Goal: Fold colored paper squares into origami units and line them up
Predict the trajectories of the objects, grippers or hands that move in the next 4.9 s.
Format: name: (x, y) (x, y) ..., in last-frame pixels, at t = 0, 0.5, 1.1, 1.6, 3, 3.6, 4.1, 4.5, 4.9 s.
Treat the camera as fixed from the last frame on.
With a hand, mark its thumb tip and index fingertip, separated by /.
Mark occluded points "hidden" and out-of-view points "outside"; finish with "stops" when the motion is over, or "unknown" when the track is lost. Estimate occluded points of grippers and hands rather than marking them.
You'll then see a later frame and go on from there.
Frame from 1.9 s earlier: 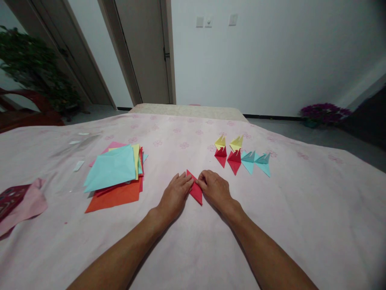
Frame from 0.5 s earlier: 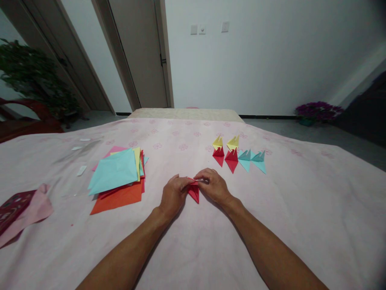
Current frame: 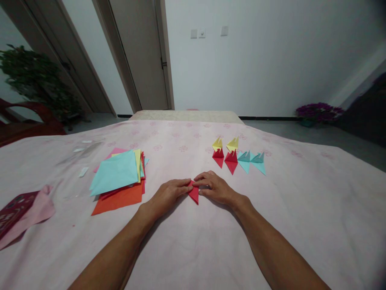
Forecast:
red folded paper: (194, 192) (194, 191) (193, 176) (188, 184) (188, 178) (189, 179) (189, 179) stops
right hand: (200, 192)/(193, 186) (203, 189)/(193, 187) (196, 177)/(196, 181) (195, 177)/(196, 187) (192, 175)/(191, 177) (196, 178)/(194, 176) (197, 178)/(195, 176) (197, 181)/(194, 182) (197, 178)/(196, 176)

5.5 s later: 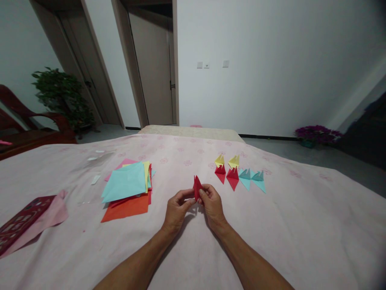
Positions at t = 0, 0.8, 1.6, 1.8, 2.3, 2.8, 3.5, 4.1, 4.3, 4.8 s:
red folded paper: (197, 188) (194, 190) (191, 192) (192, 192) (192, 193) (194, 200) stops
left hand: (196, 199)/(196, 191) (192, 196)/(192, 192) (191, 195)/(188, 197) (191, 194)/(189, 196) (192, 194)/(190, 190) (193, 197)/(194, 195) (193, 199)/(198, 190) stops
right hand: (199, 189)/(200, 189) (197, 191)/(198, 190) (193, 196)/(192, 195) (193, 196)/(192, 195) (192, 196)/(193, 198) (196, 192)/(195, 194) (196, 192)/(196, 193) (196, 192)/(200, 194) (197, 193)/(198, 193) (197, 192)/(199, 191)

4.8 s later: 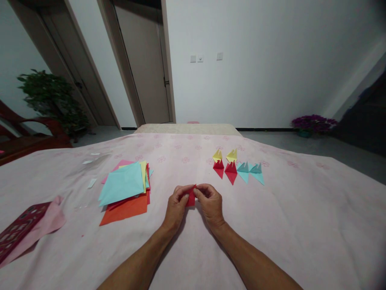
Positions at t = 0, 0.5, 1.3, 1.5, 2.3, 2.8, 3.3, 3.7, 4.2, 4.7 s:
left hand: (189, 195)/(194, 187) (190, 194)/(195, 188) (195, 195)/(190, 187) (197, 198)/(195, 198) (187, 187)/(188, 193) (190, 189)/(190, 194) (194, 193)/(191, 199) (186, 184)/(196, 191) (192, 192)/(192, 198) (188, 192)/(186, 199)
right hand: (195, 189)/(197, 188) (196, 188)/(198, 188) (200, 185)/(203, 184) (203, 182)/(207, 180) (191, 191)/(193, 194) (191, 189)/(192, 190) (193, 188)/(187, 186) (197, 185)/(197, 189) (199, 183)/(198, 187) (197, 190)/(197, 179)

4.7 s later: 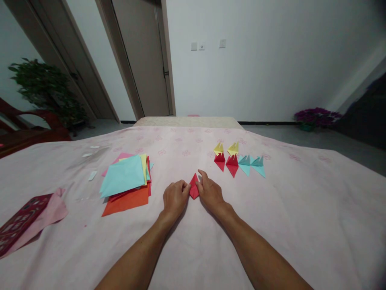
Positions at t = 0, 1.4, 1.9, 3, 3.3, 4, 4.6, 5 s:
left hand: (189, 185)/(187, 192) (198, 223)/(198, 198) (195, 203)/(194, 202) (191, 200)/(196, 189) (187, 197)/(191, 190) (188, 189)/(187, 188) (187, 186)/(187, 182) (195, 194)/(196, 184)
right hand: (198, 182)/(198, 172) (196, 185)/(194, 178) (199, 186)/(190, 179) (202, 190)/(193, 184) (200, 190)/(193, 189) (198, 182)/(198, 185) (197, 181)/(199, 182) (198, 181)/(201, 181)

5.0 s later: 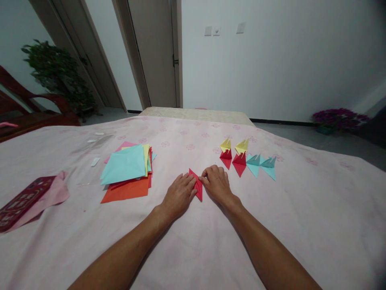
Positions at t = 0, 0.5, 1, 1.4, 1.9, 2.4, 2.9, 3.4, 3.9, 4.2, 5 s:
red folded paper: (197, 185) (197, 185) (197, 185) (196, 184) (195, 183) (190, 189) (190, 187) (188, 184) stops
left hand: (196, 190)/(199, 180) (196, 192)/(199, 179) (196, 197)/(197, 180) (191, 189)/(193, 179) (186, 186)/(194, 178) (190, 182)/(191, 177) (187, 180)/(186, 170) (186, 181)/(187, 171) (185, 182)/(189, 175) (184, 187)/(189, 178) (184, 181)/(187, 180)
right hand: (201, 177)/(204, 178) (201, 177)/(205, 174) (205, 179)/(204, 176) (207, 180)/(204, 179) (206, 180)/(201, 179) (200, 183)/(192, 173) (201, 185)/(193, 170) (193, 189)/(190, 180) (195, 187)/(190, 181) (192, 189)/(189, 181) (193, 182)/(191, 182)

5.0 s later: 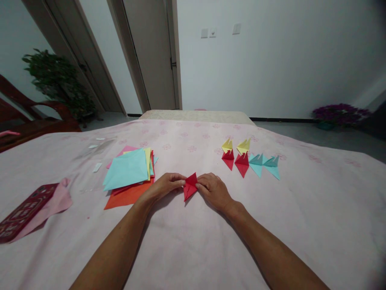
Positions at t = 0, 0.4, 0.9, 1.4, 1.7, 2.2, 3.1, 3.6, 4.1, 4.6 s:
left hand: (188, 184)/(190, 183) (189, 182)/(187, 183) (188, 180)/(186, 179) (187, 181)/(182, 180) (185, 184)/(186, 184) (188, 196)/(190, 185) (187, 204)/(194, 193) (188, 201)/(195, 196) (191, 207)/(193, 196) (192, 209)/(195, 187)
right hand: (197, 185)/(194, 185) (198, 182)/(200, 186) (197, 183)/(201, 182) (195, 186)/(196, 187) (196, 186)/(196, 188) (197, 186)/(197, 189) (190, 178)/(195, 184) (191, 179)/(195, 182) (193, 177)/(198, 173) (193, 177)/(192, 178)

